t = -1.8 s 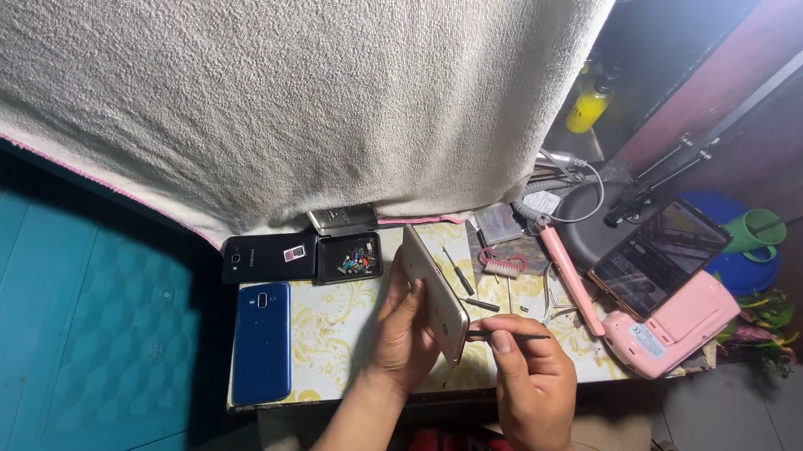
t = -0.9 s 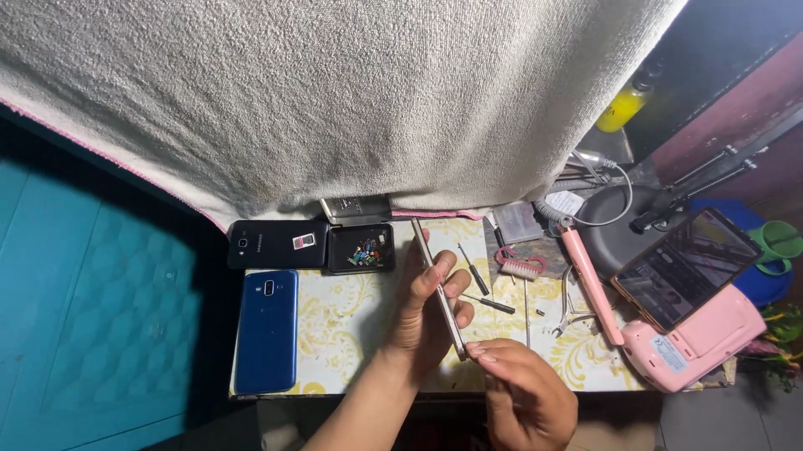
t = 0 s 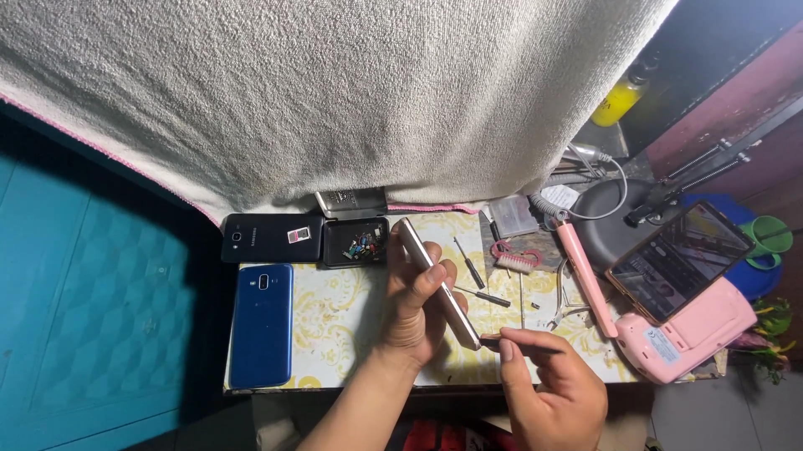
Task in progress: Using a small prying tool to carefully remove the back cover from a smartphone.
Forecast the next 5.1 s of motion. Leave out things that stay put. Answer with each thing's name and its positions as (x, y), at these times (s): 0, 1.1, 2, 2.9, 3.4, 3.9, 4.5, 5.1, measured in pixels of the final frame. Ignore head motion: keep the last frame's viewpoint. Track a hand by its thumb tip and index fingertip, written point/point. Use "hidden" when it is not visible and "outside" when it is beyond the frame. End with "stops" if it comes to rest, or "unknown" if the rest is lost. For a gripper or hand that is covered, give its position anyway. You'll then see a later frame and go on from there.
gold smartphone: (439, 284) (443, 285) (447, 286) (452, 292) (451, 292) (453, 293) (451, 293) (429, 298)
black prying tool: (504, 345) (509, 340) (528, 325) (519, 320) (515, 319) (521, 323) (540, 332) (479, 355)
gold phone back cover: (438, 284) (442, 285) (446, 286) (451, 292) (450, 292) (452, 293) (450, 293) (428, 298)
left hand: (442, 272)/(413, 230) (449, 273)/(410, 228) (450, 274)/(416, 230) (466, 279)/(421, 224) (461, 278)/(425, 223) (467, 281)/(424, 223) (459, 277)/(419, 226) (402, 242)/(436, 223)
right hand: (508, 343)/(507, 332) (510, 340)/(506, 330) (516, 326)/(515, 317) (502, 321)/(497, 316) (498, 321)/(493, 315) (503, 326)/(497, 319) (527, 330)/(514, 325) (486, 350)/(466, 343)

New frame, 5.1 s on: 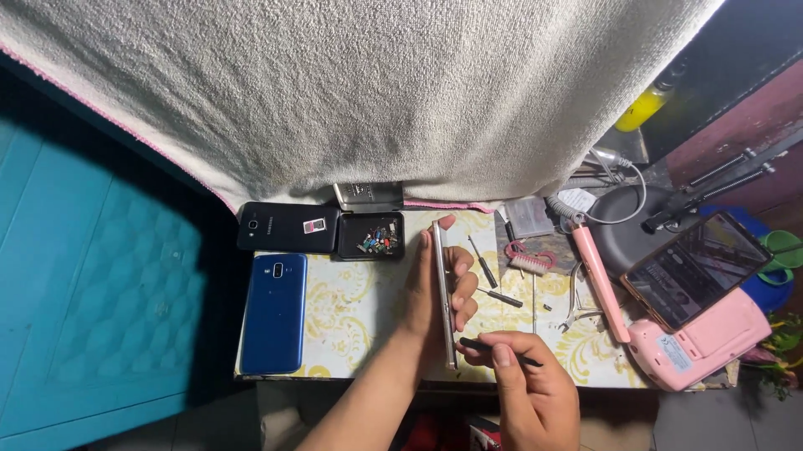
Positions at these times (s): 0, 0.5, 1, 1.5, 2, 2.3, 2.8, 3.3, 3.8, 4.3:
gold smartphone: (444, 294) (448, 298) (451, 299) (452, 300) (470, 301) (476, 287) (416, 305) (433, 299) stops
black prying tool: (499, 352) (487, 356) (501, 344) (500, 343) (517, 331) (540, 318) (524, 284) (539, 284) stops
gold phone back cover: (443, 294) (447, 298) (450, 299) (450, 300) (469, 301) (476, 287) (416, 305) (433, 299) (438, 310) (438, 308)
left hand: (421, 237)/(454, 220) (423, 236)/(453, 220) (428, 239)/(453, 223) (425, 240)/(454, 224) (446, 247)/(443, 227) (453, 266)/(439, 223) (360, 276)/(391, 235) (374, 293)/(406, 234) (402, 341)/(421, 269) (398, 330)/(424, 265)
right hand: (502, 348)/(481, 341) (488, 354)/(477, 343) (490, 342)/(471, 339) (489, 338)/(470, 343) (509, 336)/(499, 312) (513, 317)/(515, 292) (521, 310)/(524, 261) (442, 366)/(468, 290) (438, 359)/(457, 281) (437, 358)/(457, 273)

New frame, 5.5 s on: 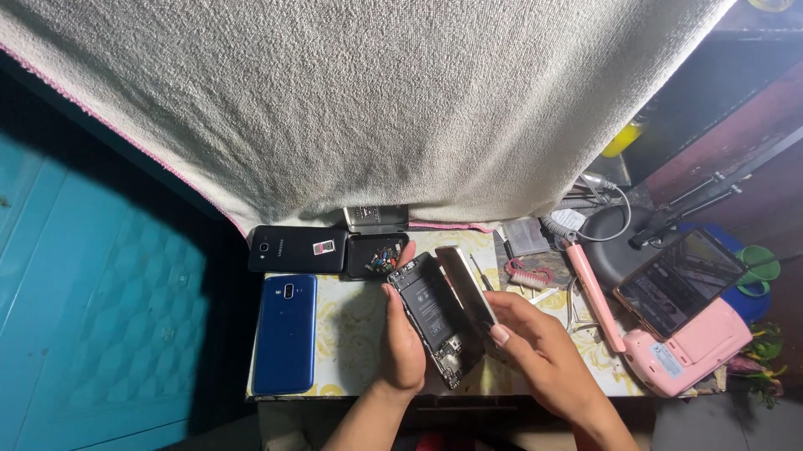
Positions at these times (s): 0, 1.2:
left hand: (386, 286)/(412, 245) (417, 294)/(421, 266)
right hand: (493, 329)/(475, 302) (502, 314)/(505, 309)

